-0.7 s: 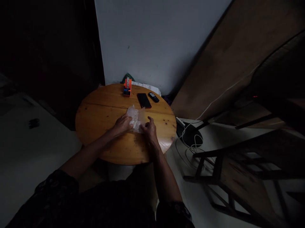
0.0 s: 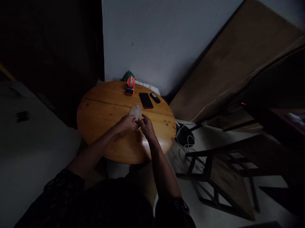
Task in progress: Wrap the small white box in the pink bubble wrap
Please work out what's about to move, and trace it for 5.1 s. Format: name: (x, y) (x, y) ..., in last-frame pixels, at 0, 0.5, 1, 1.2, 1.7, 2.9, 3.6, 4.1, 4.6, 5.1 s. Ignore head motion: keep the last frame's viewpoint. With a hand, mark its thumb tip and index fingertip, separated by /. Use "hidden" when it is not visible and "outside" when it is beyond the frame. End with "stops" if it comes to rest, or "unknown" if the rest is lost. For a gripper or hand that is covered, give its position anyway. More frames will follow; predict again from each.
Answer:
pink bubble wrap sheet: (136, 115) (135, 114) (137, 117) (136, 118) (136, 119) (136, 119) (136, 118) (136, 118) (136, 118) (135, 126)
left hand: (136, 124)/(136, 124) (135, 124)/(136, 114) (134, 125)/(139, 114) (134, 125)/(138, 115) (135, 126)/(138, 113) (135, 126)/(141, 121) (136, 126)/(140, 122) (135, 126)/(140, 121) (134, 125)/(135, 123) (130, 126)/(134, 119)
right hand: (138, 119)/(140, 113) (132, 128)/(134, 113) (145, 120)/(145, 112) (145, 115)/(141, 105) (139, 111)/(139, 101) (142, 111)/(143, 108) (138, 110)/(141, 106) (134, 109)/(140, 111) (138, 111)/(139, 112) (137, 131)/(133, 130)

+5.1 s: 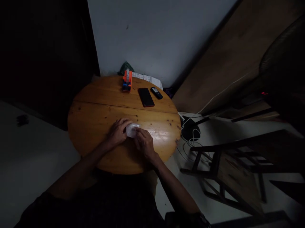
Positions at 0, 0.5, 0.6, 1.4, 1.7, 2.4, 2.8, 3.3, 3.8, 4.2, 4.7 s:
pink bubble wrap sheet: (132, 130) (131, 130) (131, 131) (132, 126) (130, 126) (130, 124) (130, 124) (129, 123) (129, 123) (130, 123) (131, 124)
small white box with red logo: hidden hidden hidden (133, 128) (131, 127) (129, 124) stops
left hand: (127, 130)/(132, 122) (127, 133)/(135, 124) (129, 134)/(134, 125) (134, 129)/(134, 120) (132, 125)/(131, 117) (128, 125)/(128, 112) (129, 123)/(128, 113) stops
right hand: (135, 137)/(130, 135) (134, 135)/(129, 133) (136, 133)/(131, 131) (130, 116)/(132, 119) (131, 116)/(133, 120) (131, 119)/(128, 120) (130, 120)/(128, 121) (131, 127)/(129, 123) (132, 125)/(127, 122) (132, 127)/(127, 122) (141, 115)/(140, 116)

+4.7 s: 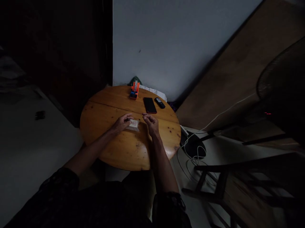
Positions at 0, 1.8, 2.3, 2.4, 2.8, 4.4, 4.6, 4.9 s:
left hand: (132, 123)/(133, 115) (123, 116)/(127, 112) (130, 126)/(128, 117) (130, 125)/(128, 117) (130, 125)/(129, 116) (124, 98)/(122, 90) unknown
right hand: (143, 117)/(143, 119) (153, 121)/(151, 116) (137, 123)/(140, 114) (137, 121)/(142, 113) unknown

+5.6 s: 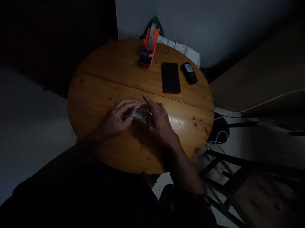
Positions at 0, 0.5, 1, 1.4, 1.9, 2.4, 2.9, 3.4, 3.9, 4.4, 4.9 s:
pink bubble wrap sheet: (139, 114) (140, 114) (140, 113) (140, 113) (138, 112) (139, 115) (138, 116) (137, 110) (142, 108) (141, 105) (144, 107)
left hand: (131, 115)/(139, 106) (133, 117)/(141, 114) (134, 118)/(139, 115) (130, 117)/(131, 101) (132, 118)/(131, 95) (135, 119)/(131, 96) (134, 119)/(133, 93) (132, 111)/(137, 97) (135, 115)/(130, 95) (115, 100)/(116, 95) (135, 116)/(145, 105)
right hand: (146, 115)/(140, 93) (146, 109)/(149, 87) (146, 112)/(139, 96) (149, 109)/(146, 101) (137, 115)/(137, 103) (145, 101)/(143, 102) (149, 66)/(150, 74) (143, 96)/(150, 89) (154, 104)/(152, 104) (163, 103)/(163, 99) (162, 105)/(164, 97)

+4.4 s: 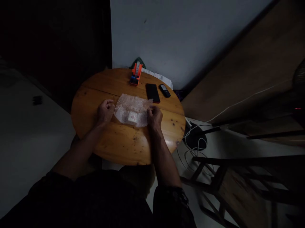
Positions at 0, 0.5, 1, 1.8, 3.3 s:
pink bubble wrap sheet: (133, 110) (135, 112) (130, 121) stops
small white box with red logo: (133, 117) (133, 117) (133, 117) (132, 118) (159, 115)
left hand: (113, 106)/(113, 103) (128, 118)/(135, 110) (124, 146)/(128, 145) (132, 131)/(129, 112) (130, 136)/(130, 119)
right hand: (149, 109)/(148, 107) (148, 111)/(149, 106) (150, 112)/(152, 105) (146, 110)/(146, 103) (139, 114)/(140, 110)

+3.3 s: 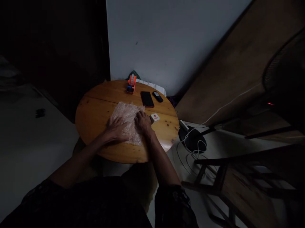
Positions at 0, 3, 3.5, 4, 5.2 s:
pink bubble wrap sheet: (128, 123) (124, 123) (124, 123) (123, 122) (128, 115)
small white box with red logo: (154, 118) (130, 120) stops
left hand: (129, 137)/(128, 122) (126, 133)/(125, 116) (124, 134)/(125, 118) (119, 135)/(122, 136) (125, 119)/(126, 118)
right hand: (136, 117)/(137, 114) (129, 124)/(132, 114) (128, 125)/(131, 115) (130, 125)/(133, 113) (132, 116)/(136, 117)

